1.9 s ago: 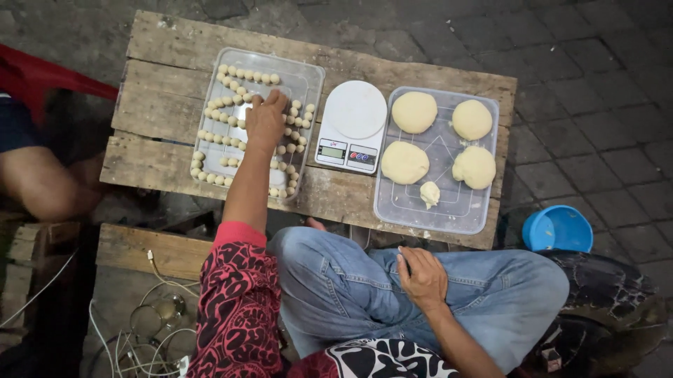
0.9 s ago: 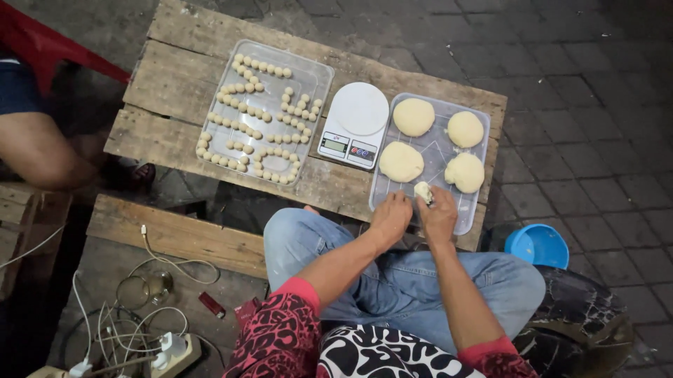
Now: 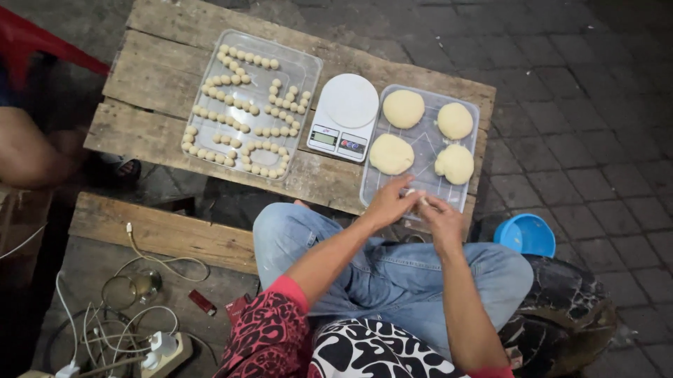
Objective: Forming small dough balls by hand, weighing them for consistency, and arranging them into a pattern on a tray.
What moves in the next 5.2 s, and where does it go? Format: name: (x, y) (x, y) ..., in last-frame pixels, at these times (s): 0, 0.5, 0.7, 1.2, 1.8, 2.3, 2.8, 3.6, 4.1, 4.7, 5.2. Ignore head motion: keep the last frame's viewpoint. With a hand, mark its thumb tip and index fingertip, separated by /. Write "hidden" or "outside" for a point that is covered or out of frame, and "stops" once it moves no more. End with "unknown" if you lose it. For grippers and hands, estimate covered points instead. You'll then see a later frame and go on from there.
small irregular dough lump: (417, 196) (408, 201) (406, 200) (405, 204) (435, 207) (432, 211) (433, 212) (407, 200) (412, 201) (422, 209) (426, 199)
small dough ball: hidden hidden hidden hidden (408, 196) (410, 200) (414, 199) (377, 147) (355, 116) stops
left hand: (420, 195)/(414, 185) (415, 202)/(411, 196) (413, 201)/(409, 196) (409, 203)/(405, 193) (411, 201)/(415, 192) (404, 204)/(407, 196) (417, 198)/(418, 190) (357, 116)/(356, 113) (390, 174)/(395, 157) (414, 207)/(414, 203) (424, 203)/(425, 194)
right hand: (418, 206)/(425, 198) (410, 207)/(419, 200) (412, 207)/(420, 200) (412, 212)/(417, 205) (446, 216)/(445, 206) (438, 214)/(444, 206) (435, 215)/(441, 210) (429, 217)/(433, 211) (414, 210)/(426, 201) (421, 210)/(427, 205) (438, 203)/(446, 192)

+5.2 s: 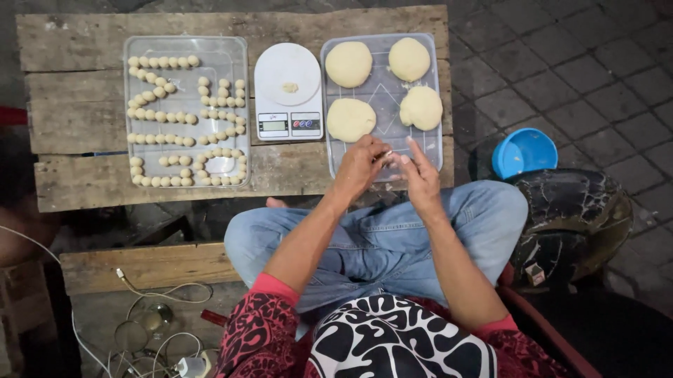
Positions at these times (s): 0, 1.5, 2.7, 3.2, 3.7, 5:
small irregular dough lump: (391, 156) hidden (376, 157) stops
small dough ball: (289, 87) (387, 156) hidden hidden hidden hidden
left hand: (390, 161)/(390, 151) (391, 163)/(394, 149) (402, 171)/(406, 133) (396, 140)/(406, 136) (369, 124)/(388, 131) (316, 127)/(355, 87)
right hand: (405, 157)/(411, 141) (396, 158)/(401, 151) (414, 122)/(413, 109) (379, 130)/(376, 93) (357, 141)/(362, 90) (327, 181)/(319, 113)

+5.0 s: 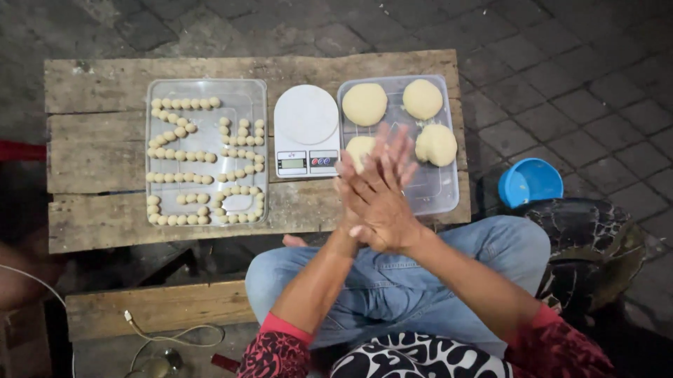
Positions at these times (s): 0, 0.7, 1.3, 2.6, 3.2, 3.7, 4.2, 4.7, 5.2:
small dough ball: hidden hidden hidden (382, 172) (381, 169) (404, 167) (262, 96) (257, 109) (260, 112)
left hand: (338, 168)/(374, 127) (388, 176)/(383, 145) (350, 214)/(360, 147) (361, 142)/(388, 130) (364, 148)/(388, 137) (409, 179)/(407, 155) (265, 100)/(259, 90) (257, 113)/(252, 108) (250, 112)/(254, 108)
right hand: (352, 224)/(345, 157) (374, 174)/(369, 118) (363, 187)/(346, 130) (424, 151)/(396, 103) (377, 182)/(385, 164) (410, 164)/(411, 159) (371, 271)/(372, 258) (374, 265)/(375, 257) (375, 263)/(375, 258)

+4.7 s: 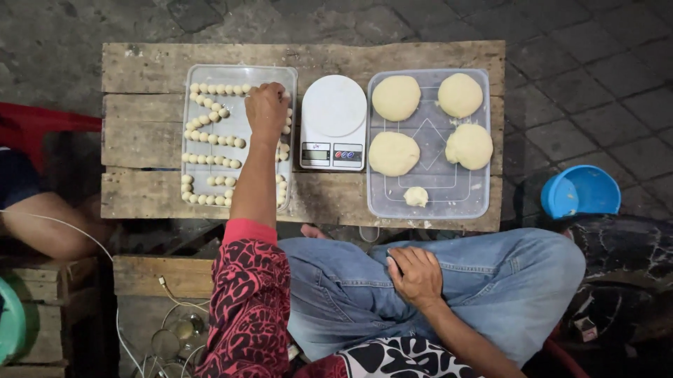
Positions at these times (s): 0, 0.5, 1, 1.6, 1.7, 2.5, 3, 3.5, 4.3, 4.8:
small irregular dough lump: (416, 196) (416, 196) (416, 196) (416, 196) (416, 196) (430, 192) (437, 190) (414, 201) (406, 176) (410, 179)
left hand: (287, 98)/(282, 93) (280, 97)/(284, 93) (282, 96)/(284, 93) (282, 98)/(284, 82) (288, 96)/(287, 78) (384, 210)/(387, 203) (384, 208)/(383, 203) (385, 216)/(376, 208) (380, 205)/(376, 195) (380, 209)/(380, 195)
right hand: (386, 259)/(389, 251) (387, 258)/(389, 252) (387, 257)/(387, 253) (388, 261)/(389, 252) (388, 260)/(389, 251) (403, 206)/(404, 192) (411, 199)/(412, 179) (400, 215)/(408, 190) (404, 174)/(414, 150) (405, 186)/(414, 170)

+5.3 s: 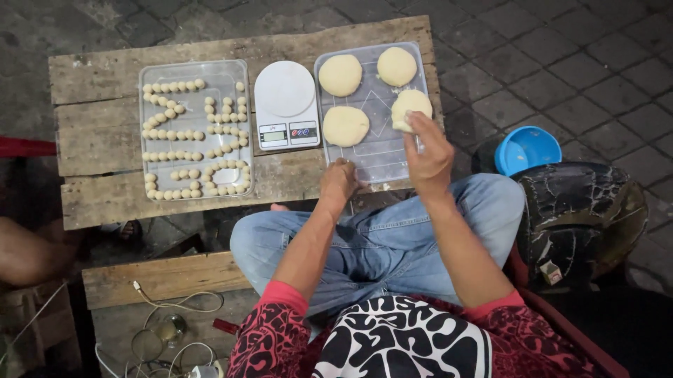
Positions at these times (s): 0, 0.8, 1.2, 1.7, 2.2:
small irregular dough lump: (404, 123) (376, 153) (380, 163) (373, 169) (382, 160)
left hand: (355, 184)/(352, 174) (366, 176)/(362, 157) (367, 172)/(377, 152) (374, 176)/(375, 161) (372, 164)/(374, 159)
right hand: (403, 134)/(403, 117) (379, 165)/(385, 153) (375, 169)/(378, 158) (376, 168)/(381, 158) (386, 157)/(391, 151)

